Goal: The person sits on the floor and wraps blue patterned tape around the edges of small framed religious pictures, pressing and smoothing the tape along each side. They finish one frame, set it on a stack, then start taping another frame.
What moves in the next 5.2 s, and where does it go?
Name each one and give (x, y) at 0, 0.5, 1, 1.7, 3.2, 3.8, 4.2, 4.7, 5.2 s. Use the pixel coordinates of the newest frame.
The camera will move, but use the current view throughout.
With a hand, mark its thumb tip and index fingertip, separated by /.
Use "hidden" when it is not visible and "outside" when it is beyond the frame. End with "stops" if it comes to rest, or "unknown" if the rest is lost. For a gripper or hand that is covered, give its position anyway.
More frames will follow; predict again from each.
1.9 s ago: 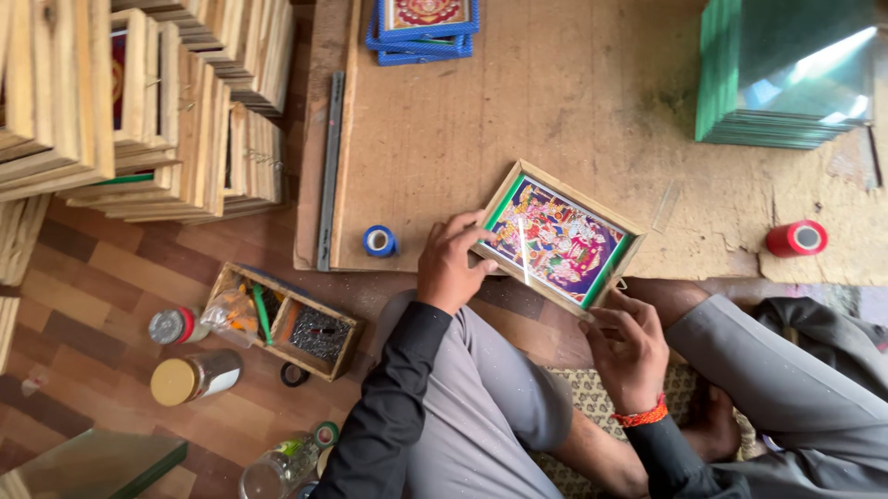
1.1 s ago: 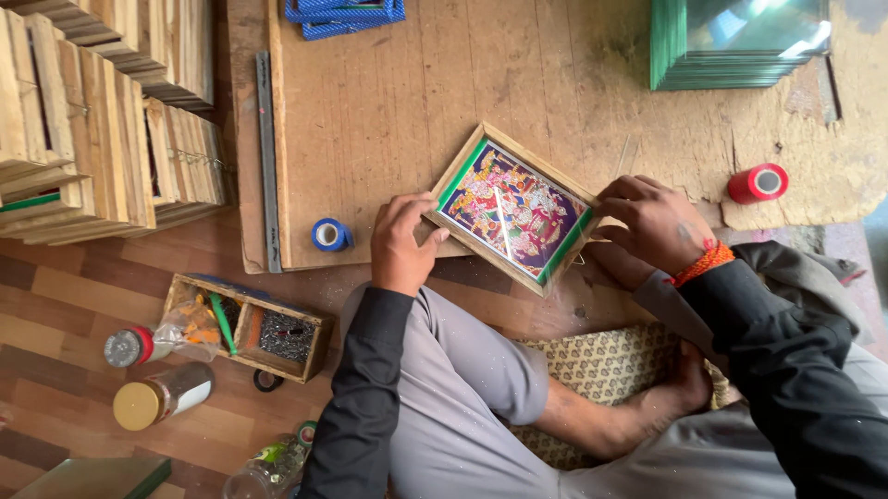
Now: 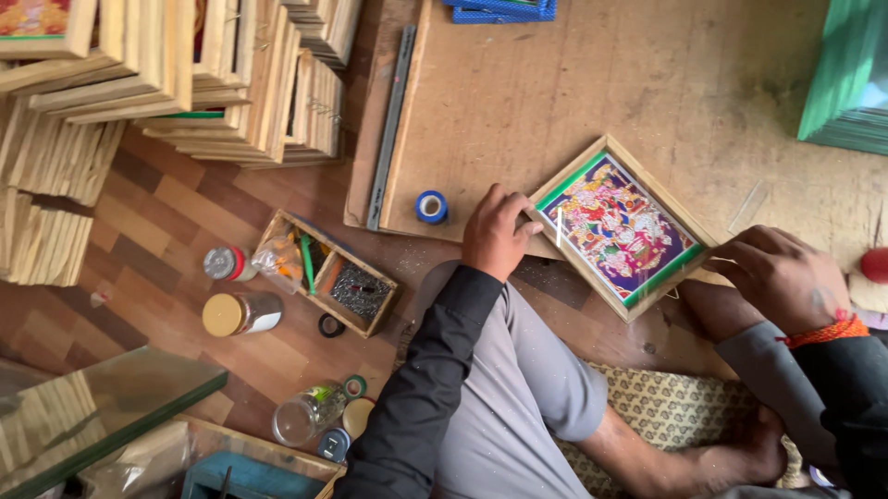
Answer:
blue patterned tape roll: (431, 207) (438, 215) (647, 360) (662, 373) (674, 348) (688, 349) (684, 338) (706, 344) (706, 344)
left hand: (540, 225)/(527, 207) (457, 212)/(437, 190) (641, 392)/(686, 307) (562, 278)/(558, 275) (529, 208)/(507, 215) (529, 210)/(505, 216) (530, 207)/(506, 214) (533, 206)/(513, 207) (653, 329)/(645, 241)
right hand: (720, 267)/(715, 256) (725, 326)/(720, 304) (645, 389)/(641, 366) (630, 384)/(678, 364) (640, 373)/(651, 340) (637, 373)/(641, 323) (636, 368)/(640, 321) (643, 318)/(650, 282) (664, 312)/(648, 280)

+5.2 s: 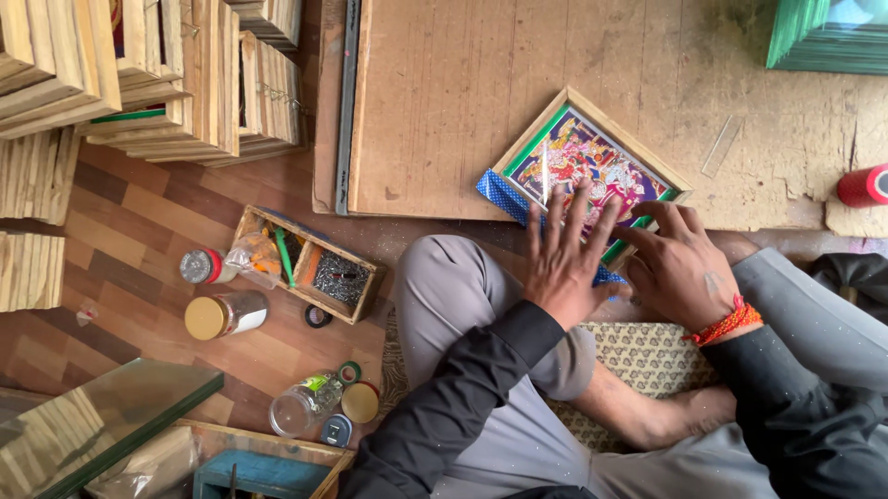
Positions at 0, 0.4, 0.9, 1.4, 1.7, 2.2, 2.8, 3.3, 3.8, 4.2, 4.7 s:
wooden framed religious picture: (586, 173) (592, 181) (601, 211) (600, 212) (601, 213) (599, 209) (602, 205) (608, 211) (601, 205) (599, 211) (608, 211)
left hand: (624, 278)/(607, 190) (518, 164)/(511, 144) (524, 233)/(517, 200) (518, 255)/(531, 211) (514, 258)/(530, 212) (504, 255)/(531, 212) (498, 249)/(528, 216) (490, 246)/(526, 223) (487, 241)/(526, 217) (485, 242)/(528, 215) (488, 251)/(518, 227)
right hand: (632, 260)/(615, 229) (637, 261)/(617, 229) (642, 270)/(641, 239) (640, 275)/(640, 240) (641, 286)/(641, 241) (639, 293)/(640, 243) (570, 266)/(570, 225) (511, 250)/(507, 175) (567, 272)/(566, 196) (644, 298)/(603, 226) (504, 244)/(508, 159)

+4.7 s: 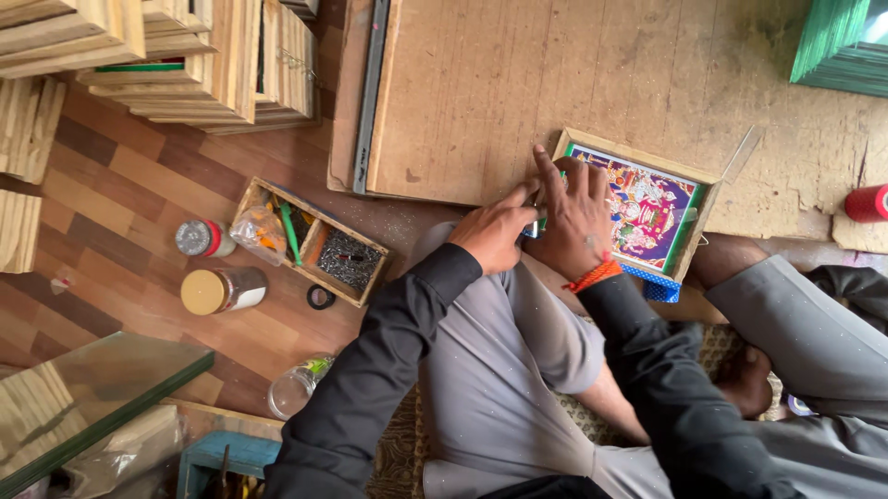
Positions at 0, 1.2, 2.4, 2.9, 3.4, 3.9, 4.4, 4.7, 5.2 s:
wooden framed religious picture: (633, 208) (687, 267) (556, 353) (554, 333) (555, 329) (555, 331) (598, 355) (599, 351) (591, 348)
blue patterned tape roll: (662, 290) (866, 226) (497, 292) (447, 279) (490, 251) (441, 286) (453, 269) stops
left hand: (508, 240)/(539, 218) (574, 287)/(574, 233) (488, 311)/(515, 267) (456, 303)/(450, 242) (489, 277)/(506, 229) (509, 344)/(435, 238) (526, 322)/(444, 239) (521, 321)/(445, 237) (528, 328)/(444, 238)
right hand: (527, 234)/(543, 148) (689, 313)/(708, 286) (584, 379)/(590, 351) (583, 361)/(589, 337) (581, 364)/(589, 341) (578, 362)/(581, 332) (520, 333)/(525, 290) (523, 332)/(515, 282) (653, 397)/(659, 372)

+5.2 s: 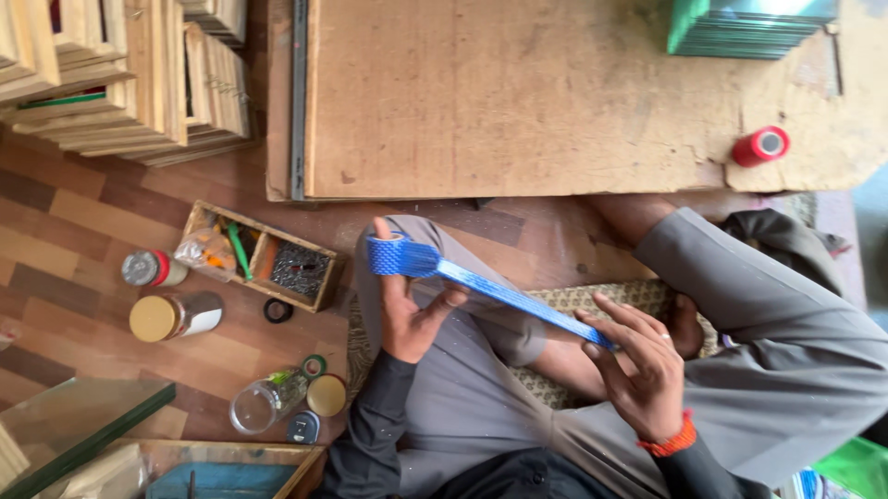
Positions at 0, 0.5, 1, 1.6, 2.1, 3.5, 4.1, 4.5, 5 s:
wooden framed religious picture: (524, 308) (509, 314) (523, 304) (556, 292) (548, 247) (569, 264) (574, 273) (564, 277) (575, 285)
blue patterned tape roll: (387, 256) (375, 237) (401, 242) (395, 214) (482, 145) (496, 153) (514, 162) (496, 157) (471, 191)
left hand: (463, 298)/(377, 228) (435, 284)/(366, 209) (446, 283)/(400, 219) (488, 288)/(441, 202) (539, 205)/(499, 109) (565, 194)/(491, 100) (585, 213)/(525, 114) (565, 211)/(504, 108) (559, 236)/(468, 140)
right hand: (588, 346)/(588, 320) (627, 395)/(622, 375) (625, 377)/(653, 370) (585, 349)/(629, 283) (542, 279)/(564, 257) (623, 272)/(642, 248) (656, 304)/(647, 215) (557, 225)/(569, 173) (611, 263)/(607, 271)

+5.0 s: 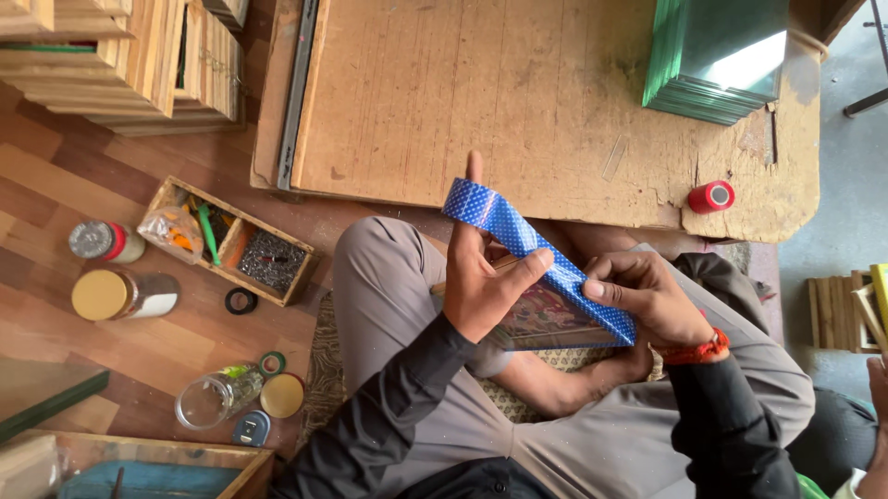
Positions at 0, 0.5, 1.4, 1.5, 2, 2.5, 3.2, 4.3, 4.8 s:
wooden framed religious picture: (552, 302) (552, 285) (576, 316) (576, 316) (576, 319) (575, 321) (575, 320) (574, 310) (566, 315)
blue patterned tape roll: (469, 202) (471, 207) (471, 226) (467, 227) (469, 222) (463, 224) stops
small clear glass strip: (612, 158) (612, 158) (612, 158) (619, 155) (664, 247) (632, 277) (644, 297) hidden hidden
left hand: (546, 253)/(471, 155) (543, 236)/(464, 156) (545, 264)/(468, 180) (541, 265)/(464, 180) (541, 267)/(467, 179) (537, 269)/(462, 179) (535, 270)/(461, 179) (537, 265)/(463, 178) (532, 263)/(459, 175)
right hand: (584, 286)/(580, 294) (572, 299)/(566, 258) (599, 174)/(630, 153) (592, 161)/(633, 128) (654, 265)/(653, 249) (608, 298)/(620, 281) (627, 314)/(642, 292) (626, 338)/(638, 311) (573, 336)/(583, 306)

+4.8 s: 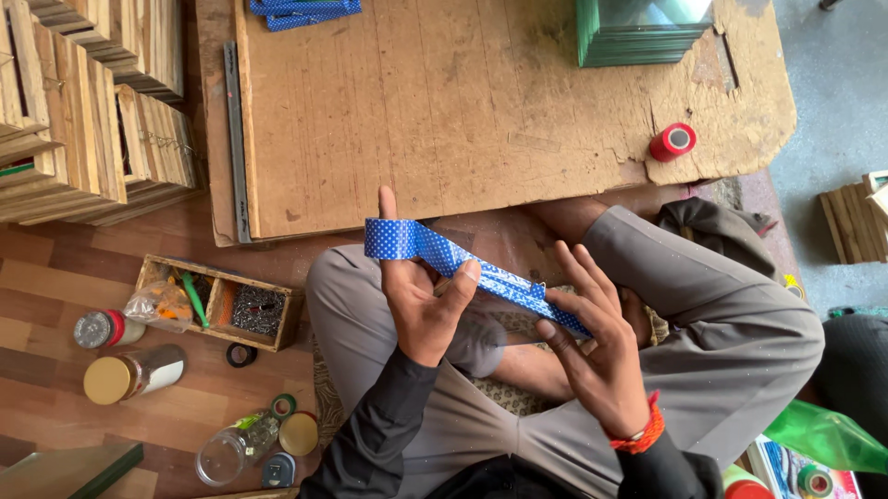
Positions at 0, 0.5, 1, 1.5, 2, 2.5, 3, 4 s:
wooden framed religious picture: (520, 309) (521, 318) (489, 320) (469, 331) (461, 328) (497, 344) (461, 335) (430, 334)
blue patterned tape roll: (390, 238) (384, 249) (384, 270) (391, 293) (389, 289) (398, 293) (348, 368) (333, 374)
left hand: (471, 266)/(381, 195) (471, 272)/(374, 203) (466, 296)/(377, 226) (465, 340)/(379, 250) (460, 334)/(380, 249) (478, 343)/(387, 247) (469, 376)/(332, 308) (447, 372)/(318, 317)
right hand: (536, 328)/(539, 295) (565, 351)/(572, 325) (515, 340)/(513, 303) (484, 352)/(472, 308) (473, 354)/(453, 303) (499, 360)/(521, 335) (516, 338)/(543, 328) (485, 338)/(507, 317)

